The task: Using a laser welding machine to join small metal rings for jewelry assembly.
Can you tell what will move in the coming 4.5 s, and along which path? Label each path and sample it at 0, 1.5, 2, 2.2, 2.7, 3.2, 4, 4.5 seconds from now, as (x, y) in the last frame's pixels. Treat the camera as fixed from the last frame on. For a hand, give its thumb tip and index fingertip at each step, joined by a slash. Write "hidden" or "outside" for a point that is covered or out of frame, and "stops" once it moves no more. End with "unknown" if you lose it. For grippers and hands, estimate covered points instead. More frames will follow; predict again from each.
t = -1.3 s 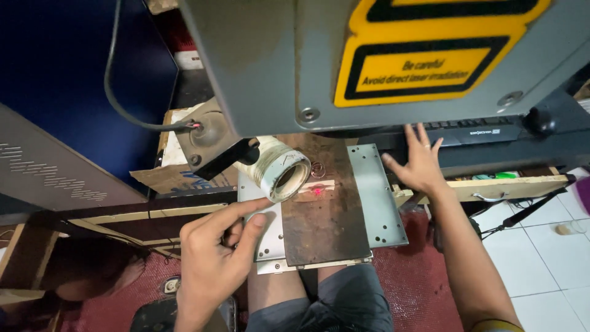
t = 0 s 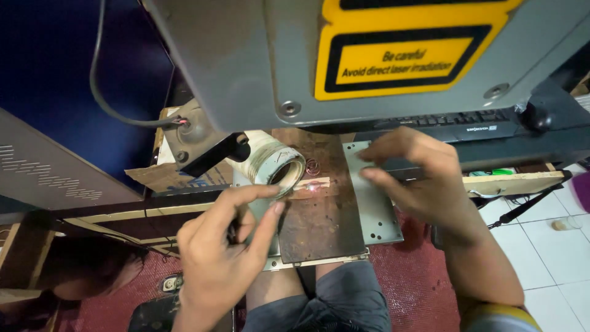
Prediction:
small metal ring: hidden hidden (307, 202) (310, 200) (306, 187) (311, 186) stops
left hand: (278, 204)/(273, 195) (295, 220)/(296, 159) (309, 208)/(303, 197) (307, 204)/(305, 197) (294, 196)/(288, 178) (301, 173)/(292, 206) (300, 203)/(290, 201) (271, 218)/(274, 209)
right hand: (361, 172)/(365, 158) (299, 209)/(280, 225) (310, 197)/(312, 194) (317, 201)/(319, 195) (320, 187)/(325, 179) (320, 181)/(324, 179) (336, 186)/(332, 159) (363, 232)/(347, 162)

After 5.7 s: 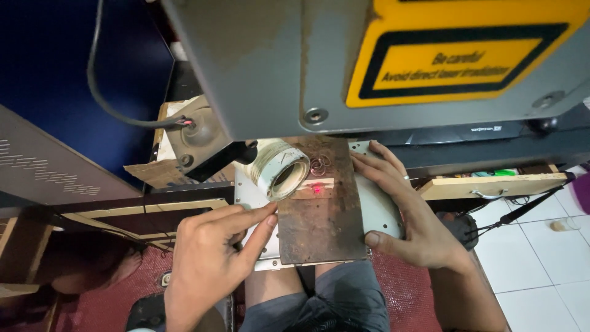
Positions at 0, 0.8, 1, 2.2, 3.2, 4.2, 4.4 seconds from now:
left hand: (272, 220)/(276, 206) (273, 219)/(277, 207) (273, 219)/(277, 207) (264, 214)/(272, 205) (266, 217)/(273, 207) (312, 221)/(309, 156) (308, 225)/(287, 147)
right hand: (366, 237)/(353, 162) (366, 236)/(356, 167) (366, 236)/(354, 165) (381, 157)/(406, 144) (354, 186)/(360, 171) (322, 214)/(328, 211) (312, 227)/(291, 230)

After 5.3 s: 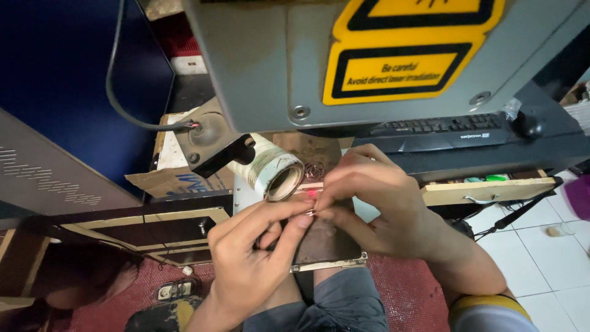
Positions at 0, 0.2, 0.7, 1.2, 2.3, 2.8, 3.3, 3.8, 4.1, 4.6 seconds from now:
small metal ring: (311, 213) (310, 211) (310, 210) (310, 209) (312, 209) (308, 196) (308, 190) (310, 191) stops
left hand: (307, 214)/(309, 204) (306, 213)/(307, 209) (303, 216)/(301, 211) (307, 214)/(308, 205) (307, 212)/(309, 206) (295, 208)/(295, 191) (290, 180)/(289, 209) (289, 175)/(287, 212) (288, 220)/(281, 214) (281, 232)/(274, 212)
right hand: (320, 214)/(321, 204) (318, 212)/(319, 204) (318, 212)/(306, 207) (316, 212)/(321, 201) (317, 214)/(320, 202) (317, 195)/(322, 195) (312, 186)/(318, 185) (316, 187)/(321, 188) (346, 203)/(340, 163) (362, 253)/(347, 168)

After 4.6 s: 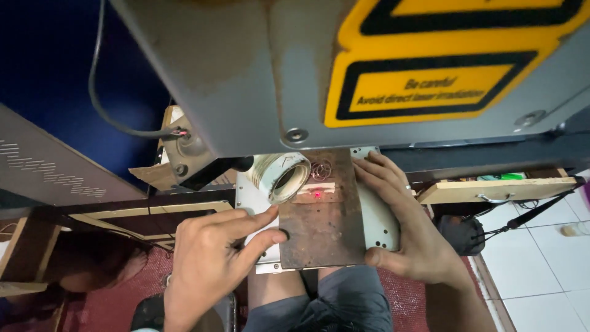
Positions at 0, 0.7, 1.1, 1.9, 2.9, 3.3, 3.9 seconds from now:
left hand: (283, 236)/(277, 213) (285, 238)/(277, 210) (285, 239)/(276, 211) (268, 222)/(272, 206) (260, 217)/(264, 202) (283, 225)/(276, 218) (159, 204)/(158, 200)
right hand: (368, 262)/(354, 170) (369, 259)/(352, 171) (369, 259)/(352, 171) (384, 160)/(401, 134) (404, 152)/(407, 155) (337, 197)/(336, 186) (323, 161)/(324, 158)

